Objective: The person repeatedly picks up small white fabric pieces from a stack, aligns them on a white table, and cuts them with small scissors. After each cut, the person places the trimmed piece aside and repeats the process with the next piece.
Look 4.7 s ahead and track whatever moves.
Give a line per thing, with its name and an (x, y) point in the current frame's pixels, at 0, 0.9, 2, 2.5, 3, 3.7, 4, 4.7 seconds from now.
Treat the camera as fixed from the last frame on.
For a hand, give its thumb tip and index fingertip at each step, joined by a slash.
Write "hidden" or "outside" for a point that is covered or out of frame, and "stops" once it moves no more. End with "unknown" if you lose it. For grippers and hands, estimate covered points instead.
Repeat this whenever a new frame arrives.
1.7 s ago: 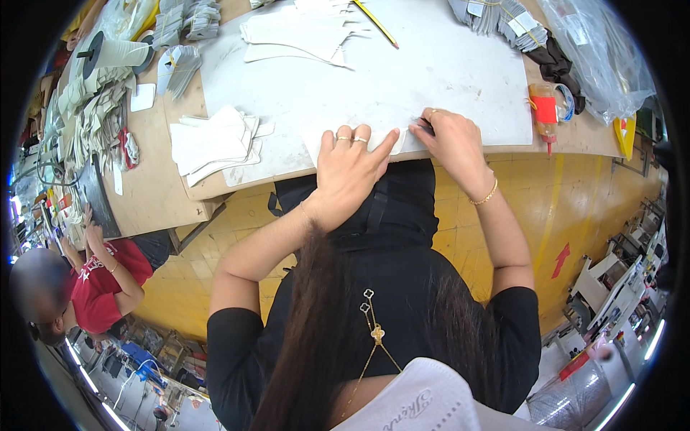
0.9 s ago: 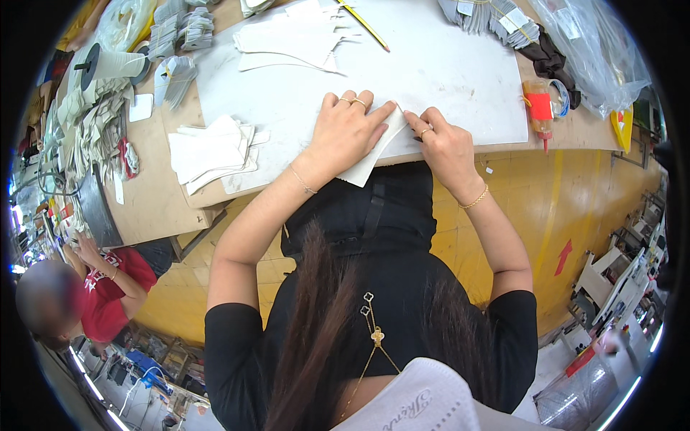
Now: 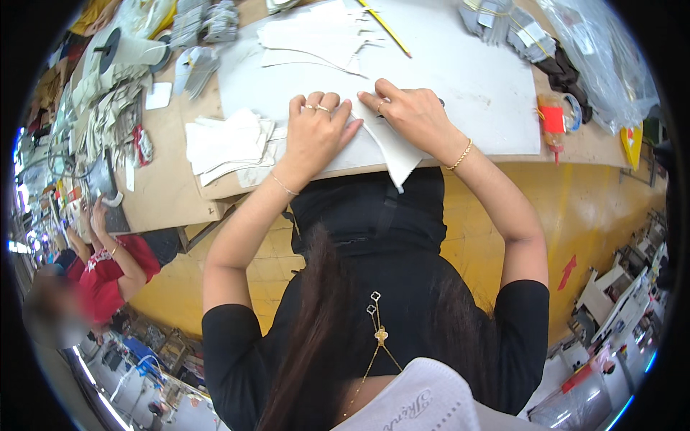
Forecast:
white fabric piece: (386, 142) (374, 129) (352, 133) (356, 141) (364, 140) (355, 151) (345, 102) (296, 46)
small dark scissors: (374, 106) (395, 138) (390, 154) (398, 152) (435, 152) (408, 157) (433, 135) (444, 99)
left hand: (356, 121)/(353, 103) (360, 135)/(362, 116) (340, 131)/(344, 107) (341, 139)/(362, 122) (352, 139)/(359, 118) (343, 143)/(345, 141) (332, 94)/(336, 89) (213, 140)/(191, 137)
right hand: (389, 108)/(369, 93) (401, 133)/(389, 118) (399, 151)/(378, 136) (409, 146)/(387, 133) (428, 163)/(434, 143) (401, 158)/(408, 147) (422, 134)/(429, 124) (432, 101)/(439, 90)

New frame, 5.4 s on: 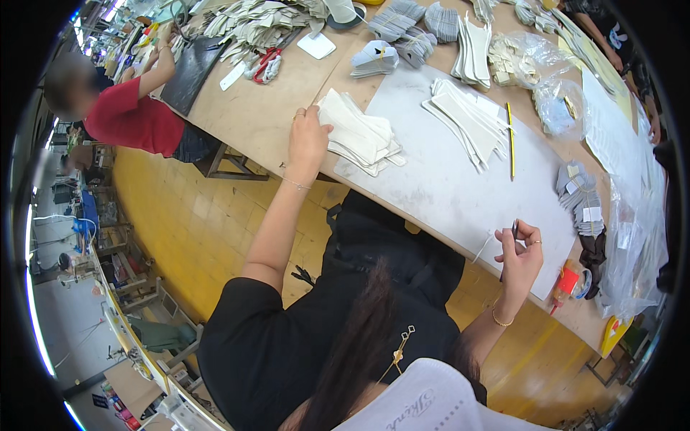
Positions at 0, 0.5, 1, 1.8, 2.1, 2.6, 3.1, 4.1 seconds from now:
white fabric piece: (351, 127) (387, 173) (464, 208) (447, 199) (440, 189) stops
small dark scissors: (514, 232) (520, 230) (491, 225) (474, 218) (468, 193) (466, 191) (469, 193) (474, 217)
left hand: (328, 127)/(319, 114) (392, 183)/(382, 170) (463, 227)/(467, 212) (438, 198)/(442, 187) (426, 196)/(432, 180) (425, 196)/(431, 180) unknown
right hand: (507, 228)/(514, 223) (511, 228)/(519, 221) (482, 200)/(483, 187) (453, 201)/(454, 200) (446, 180)/(448, 187) (451, 184)/(453, 195) (452, 181)/(451, 188) (459, 208)/(460, 217)

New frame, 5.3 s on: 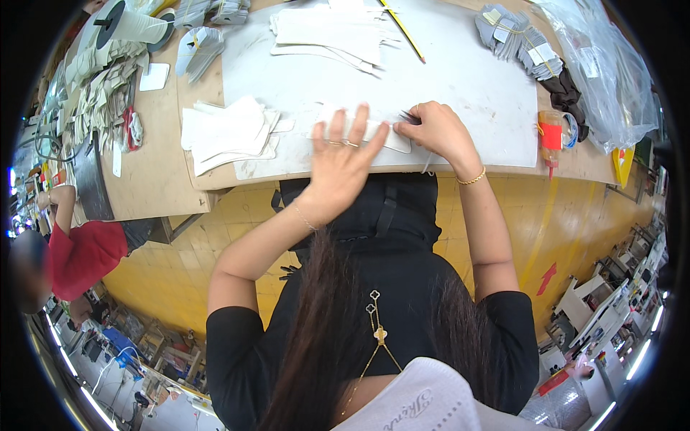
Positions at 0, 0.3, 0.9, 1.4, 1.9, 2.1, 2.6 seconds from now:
white fabric piece: (361, 129) (355, 127) (392, 149) (395, 145) (373, 151) (377, 152) (382, 154)
small dark scissors: (412, 119) (436, 124) (425, 152) (416, 158) (384, 97) (390, 93) (404, 120)
left hand: (359, 147)/(386, 124) (373, 153)/(390, 126) (377, 146)/(401, 130) (381, 137)/(396, 127) (359, 126)/(354, 105) (365, 130)/(369, 110) (364, 130)/(366, 111)
right hand: (397, 127)/(418, 133) (415, 130)/(428, 132) (425, 149)/(420, 137) (425, 157)/(415, 139) (392, 92)/(375, 75) (391, 95)/(382, 78) (386, 120)/(390, 114)

